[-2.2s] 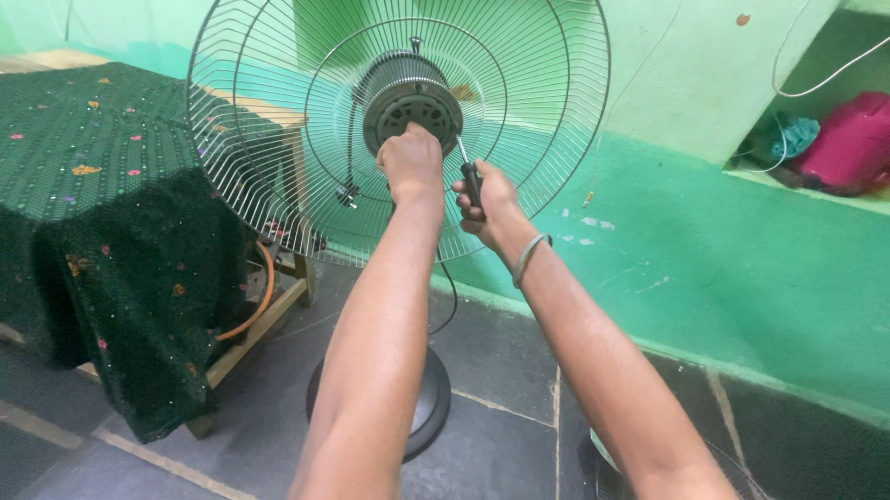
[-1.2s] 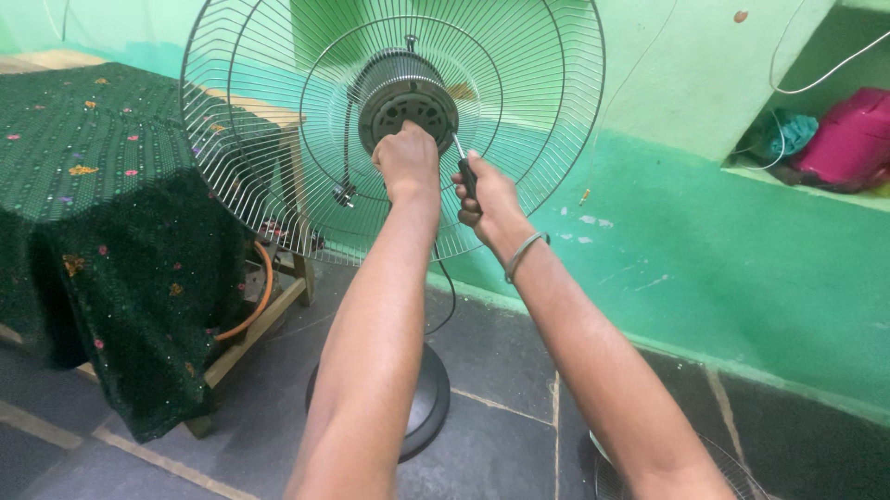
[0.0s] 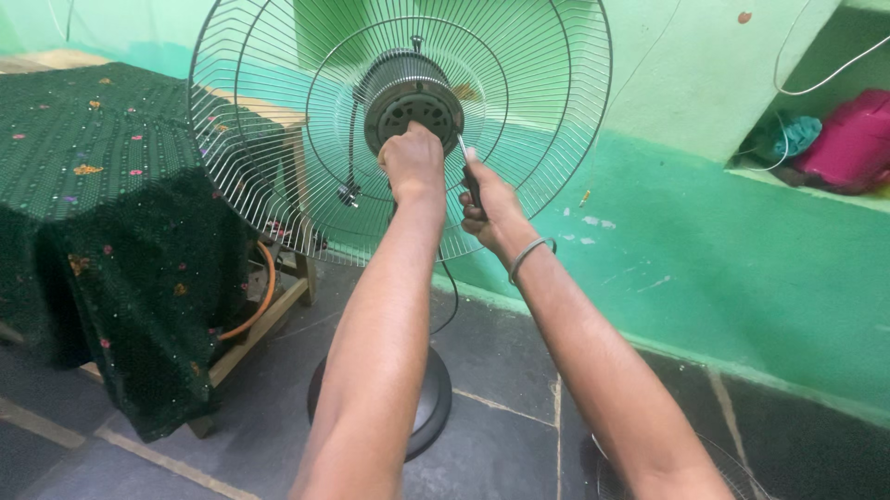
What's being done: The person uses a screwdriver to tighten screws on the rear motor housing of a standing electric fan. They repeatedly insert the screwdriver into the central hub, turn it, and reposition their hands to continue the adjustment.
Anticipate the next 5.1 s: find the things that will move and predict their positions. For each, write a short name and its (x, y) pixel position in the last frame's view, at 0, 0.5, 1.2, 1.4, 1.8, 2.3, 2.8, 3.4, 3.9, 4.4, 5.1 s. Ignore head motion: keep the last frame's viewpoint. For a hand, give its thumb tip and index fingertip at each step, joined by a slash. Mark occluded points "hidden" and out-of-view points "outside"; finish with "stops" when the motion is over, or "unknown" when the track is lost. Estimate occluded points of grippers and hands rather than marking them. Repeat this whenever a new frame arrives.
black-handled screwdriver: (469, 174) (468, 176) (473, 172) (472, 172) (468, 172) (468, 171) (473, 171) (474, 170) (482, 163) (478, 150) (472, 152)
right hand: (477, 154)/(468, 185) (474, 157)/(464, 186) (476, 156)/(469, 179) (469, 158)/(474, 183) (466, 159)/(467, 182) (466, 157)/(470, 179) (477, 156)/(483, 174) (481, 152)/(464, 179) (470, 171)/(493, 158) (481, 166)/(476, 158) (475, 167)/(476, 164)

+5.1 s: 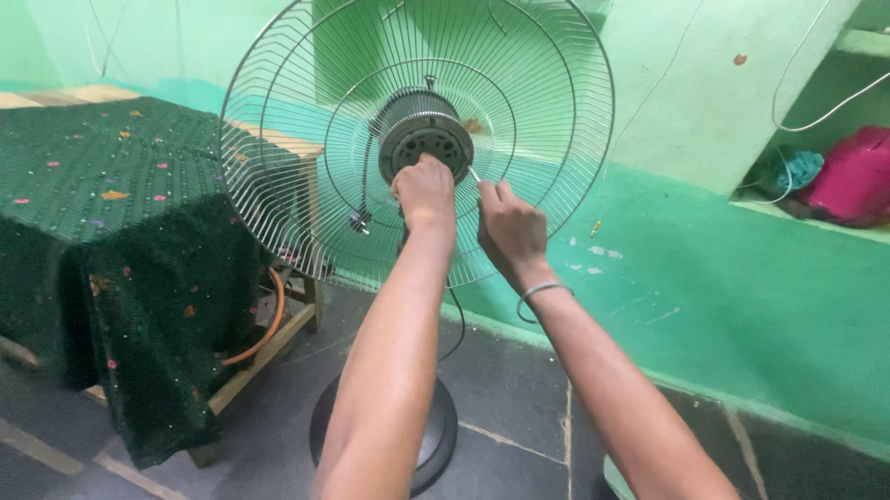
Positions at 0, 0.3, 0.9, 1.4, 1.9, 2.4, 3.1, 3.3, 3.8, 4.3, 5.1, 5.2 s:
black-handled screwdriver: (481, 185) (499, 230) (489, 234) (483, 201) stops
right hand: (484, 199)/(485, 195) (489, 230)/(499, 224) (479, 235)/(488, 225) (471, 203)/(479, 184) (469, 203)/(478, 183) (469, 199)/(489, 193) (473, 190)/(486, 203) (482, 181)/(479, 208) (473, 186)/(479, 207) (476, 190)/(488, 207) (487, 183)/(481, 210) (475, 189)/(487, 204)

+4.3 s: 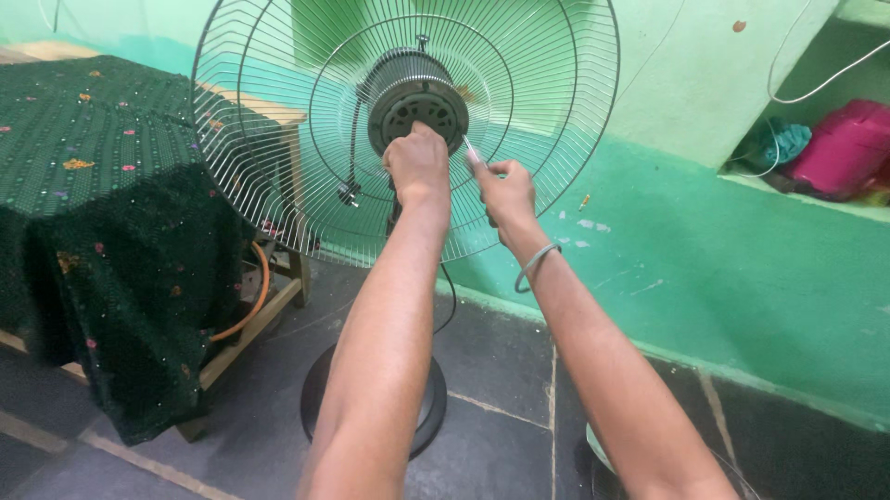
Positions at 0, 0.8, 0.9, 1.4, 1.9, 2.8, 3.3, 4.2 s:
right hand: (472, 161)/(485, 179) (484, 153)/(477, 182) (471, 160)/(483, 176) (472, 163)/(486, 176) (482, 160)/(475, 185) (477, 160)/(478, 179) (476, 157)/(467, 183) (469, 162)/(470, 185)

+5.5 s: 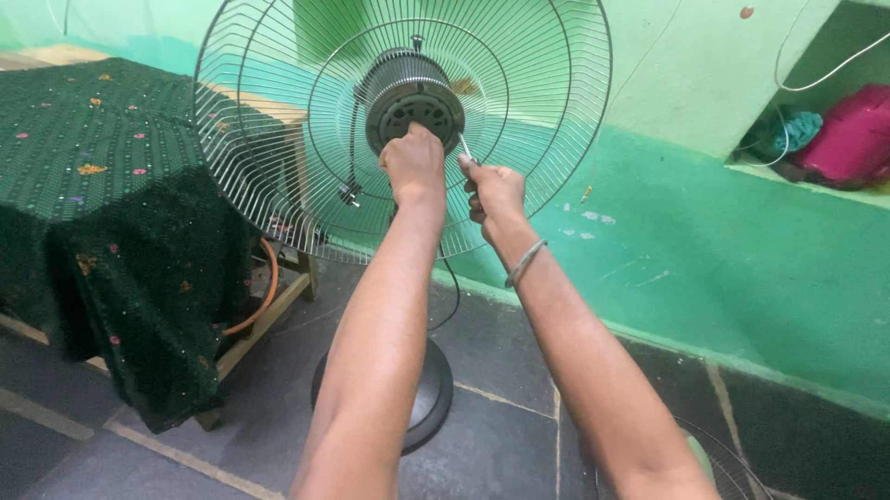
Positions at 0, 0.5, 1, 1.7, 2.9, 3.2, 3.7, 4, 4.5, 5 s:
right hand: (460, 156)/(471, 178) (465, 156)/(467, 179) (470, 155)/(472, 179) (464, 154)/(469, 180) (482, 154)/(471, 176) (469, 154)/(470, 175) (475, 152)/(465, 178) (460, 155)/(471, 178) (470, 152)/(469, 176) (480, 151)/(468, 176)

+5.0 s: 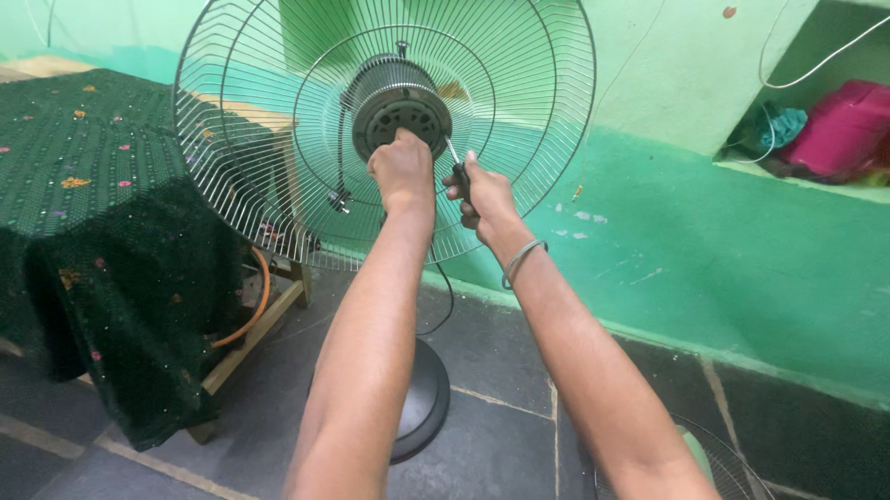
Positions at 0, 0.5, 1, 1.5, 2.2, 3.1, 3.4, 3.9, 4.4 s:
black-handled screwdriver: (460, 174) (462, 169) (462, 172) (460, 169) (461, 157) stops
right hand: (466, 153)/(454, 179) (465, 151)/(459, 179) (466, 151)/(454, 178) (462, 150)/(457, 173) (465, 141)/(459, 157) (452, 143)/(458, 163) (452, 149)/(461, 158) stops

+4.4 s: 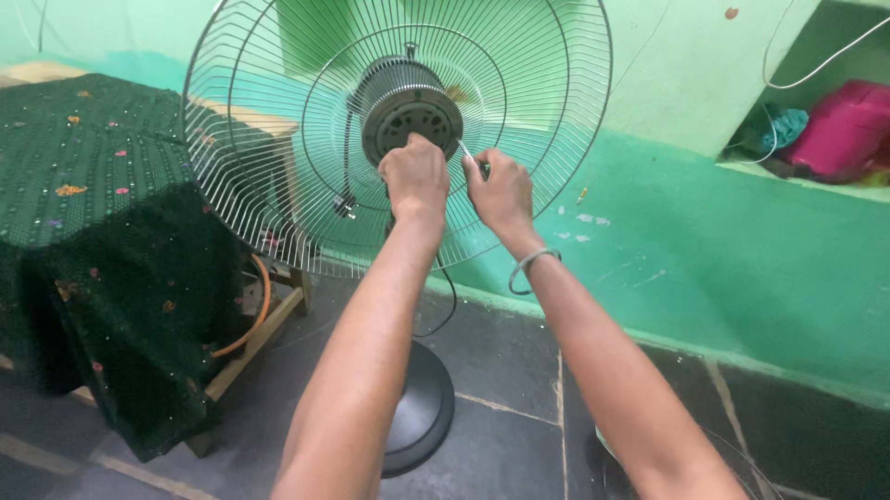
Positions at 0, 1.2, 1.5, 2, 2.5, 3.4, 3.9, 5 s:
black-handled screwdriver: (477, 164) (483, 314) (480, 323) (478, 327) (479, 324) (473, 324) (473, 324) (458, 237)
left hand: (429, 163)/(419, 170) (458, 299)/(459, 289) (449, 301)/(454, 296) (440, 297)/(448, 305) (448, 302)/(456, 300) (441, 300)/(445, 299) (445, 303)/(451, 298) (352, 238)/(369, 251)
right hand: (466, 160)/(475, 165) (480, 325)/(477, 310) (467, 329)/(473, 307) (464, 333)/(471, 310) (476, 333)/(468, 313) (467, 337)/(470, 319) (478, 329)/(462, 323) (462, 246)/(459, 227)

